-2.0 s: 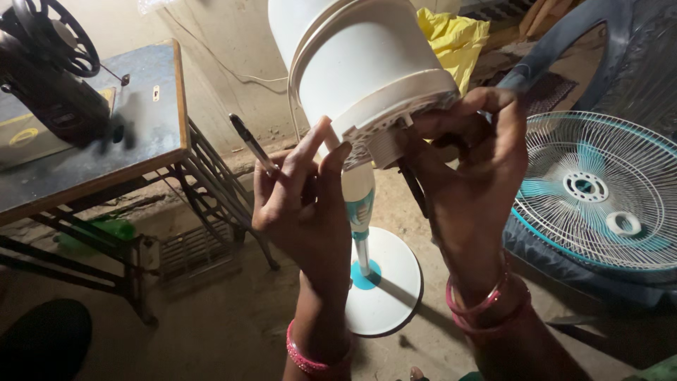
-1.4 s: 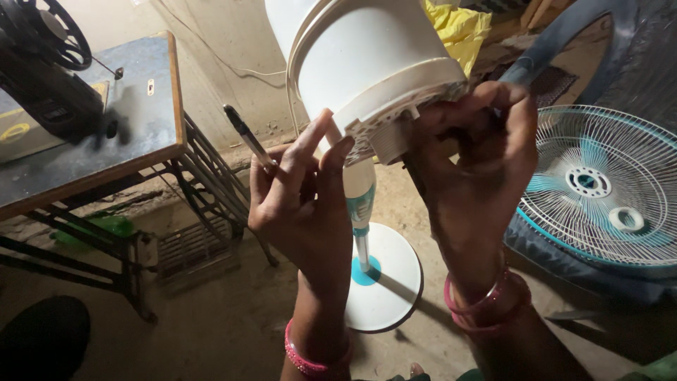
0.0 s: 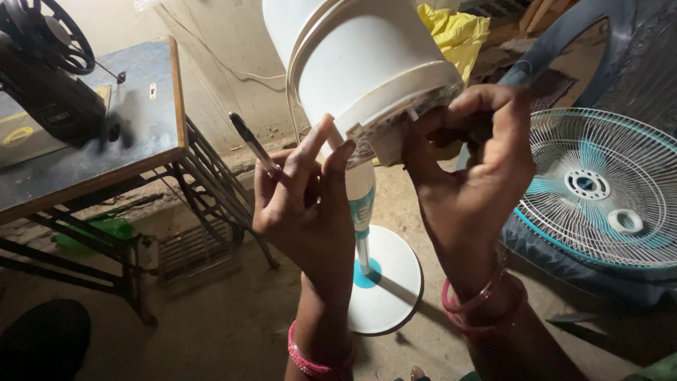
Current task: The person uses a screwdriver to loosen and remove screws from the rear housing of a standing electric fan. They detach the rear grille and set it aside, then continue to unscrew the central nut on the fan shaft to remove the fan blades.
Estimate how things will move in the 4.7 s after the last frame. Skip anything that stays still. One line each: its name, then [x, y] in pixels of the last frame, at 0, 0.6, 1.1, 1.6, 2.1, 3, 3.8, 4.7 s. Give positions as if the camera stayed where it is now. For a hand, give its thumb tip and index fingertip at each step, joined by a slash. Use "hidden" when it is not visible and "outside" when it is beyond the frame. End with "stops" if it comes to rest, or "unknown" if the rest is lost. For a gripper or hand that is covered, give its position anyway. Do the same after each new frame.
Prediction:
right hand: [409, 122]/[455, 107] [419, 127]/[432, 121] [403, 127]/[439, 116] [398, 133]/[439, 120] [402, 132]/[439, 123] [401, 127]/[434, 116] [412, 128]/[426, 121] [419, 133]/[432, 135]

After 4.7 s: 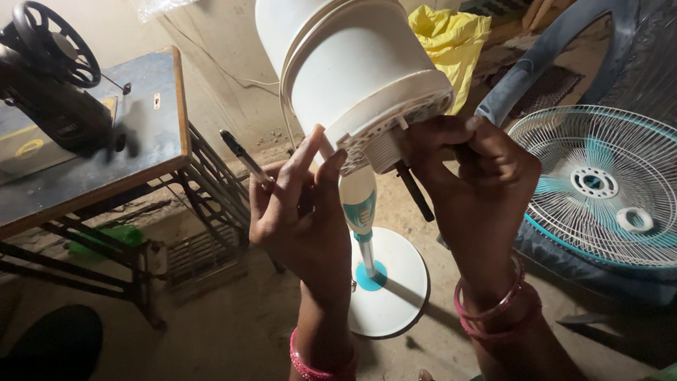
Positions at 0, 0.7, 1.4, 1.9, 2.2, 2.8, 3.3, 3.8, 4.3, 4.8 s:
right hand: [408, 138]/[421, 140] [401, 128]/[448, 120] [396, 131]/[435, 111] [399, 129]/[442, 128] [401, 133]/[442, 137] [388, 135]/[443, 124] [395, 134]/[436, 134] [392, 134]/[438, 122] [380, 146]/[430, 123] [380, 137]/[436, 122]

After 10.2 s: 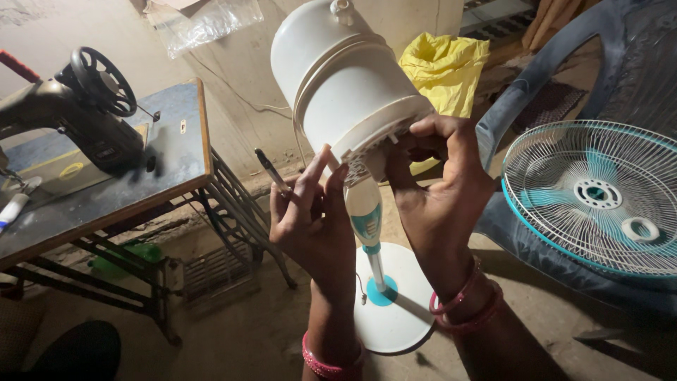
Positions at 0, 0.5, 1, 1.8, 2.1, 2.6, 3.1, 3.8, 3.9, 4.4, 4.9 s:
red-handled screwdriver: [277, 178] [278, 177] [274, 174] [494, 256] [497, 268] [486, 269] stops
left hand: [342, 171]/[320, 152] [343, 170]/[319, 149] [342, 169]/[317, 148] [372, 214]/[393, 162] [356, 169]/[386, 74] [348, 167]/[394, 103] [346, 162]/[396, 100] [366, 153]/[399, 101] [370, 151]/[398, 102] [364, 153]/[398, 103] [368, 148]/[397, 103]
right hand: [391, 150]/[417, 128] [393, 147]/[419, 127] [421, 185]/[457, 142] [529, 339]/[528, 302] [544, 340]/[541, 299] [525, 332]/[523, 299] [526, 339]/[516, 299] [531, 345]/[527, 301] [524, 338]/[527, 300] [519, 337]/[523, 302] [517, 337]/[530, 300]

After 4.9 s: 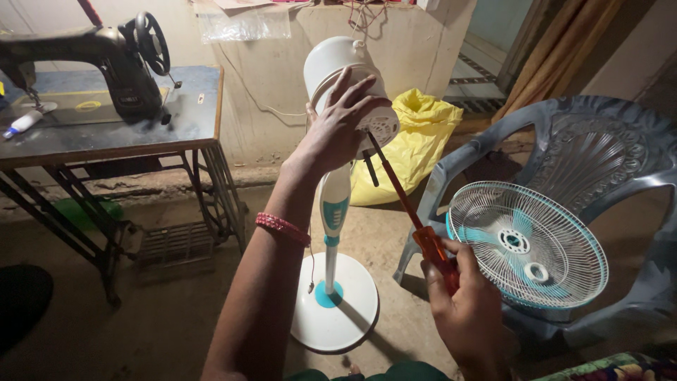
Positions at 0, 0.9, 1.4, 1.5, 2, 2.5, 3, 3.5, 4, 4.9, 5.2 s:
left hand: [361, 135]/[387, 109] [372, 132]/[392, 105] [365, 133]/[388, 108] [362, 133]/[388, 107] [365, 134]/[388, 108] [365, 135]/[388, 107] [362, 135]/[389, 106] [360, 134]/[387, 107] [357, 134]/[386, 105] [356, 134]/[386, 104] [350, 135]/[375, 91]
right hand: [425, 264]/[439, 248] [433, 264]/[447, 238] [435, 259]/[443, 239] [438, 255]/[439, 238] [437, 257]/[439, 241] [438, 252]/[439, 242] [434, 251]/[425, 245] [429, 250]/[436, 232] [441, 244]/[419, 239] [445, 231]/[416, 227] [442, 228]/[414, 223]

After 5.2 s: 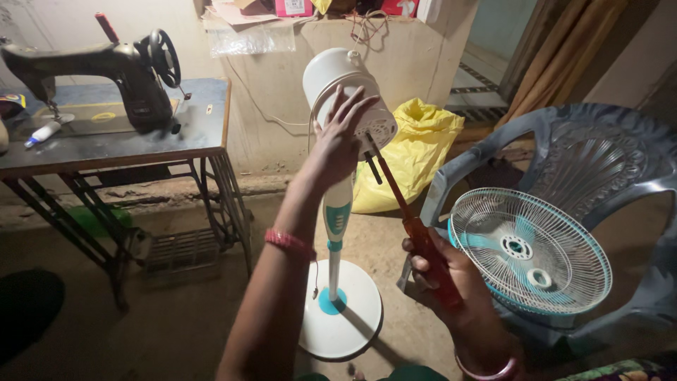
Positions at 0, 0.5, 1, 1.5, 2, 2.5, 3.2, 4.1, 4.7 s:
left hand: [350, 144]/[374, 103] [379, 178]/[396, 168] [393, 174]/[392, 176] [391, 181]/[392, 181] [394, 185]/[394, 185] [396, 186]/[401, 185] [400, 185]/[398, 185] [392, 185]/[407, 177] [394, 185]/[408, 181]
right hand: [437, 232]/[411, 228] [432, 229]/[409, 226] [413, 252]/[412, 236] [406, 253]/[412, 231] [424, 244]/[415, 238] [438, 236]/[417, 236] [412, 249]/[413, 236] [438, 233]/[411, 234] [417, 249]/[410, 240]

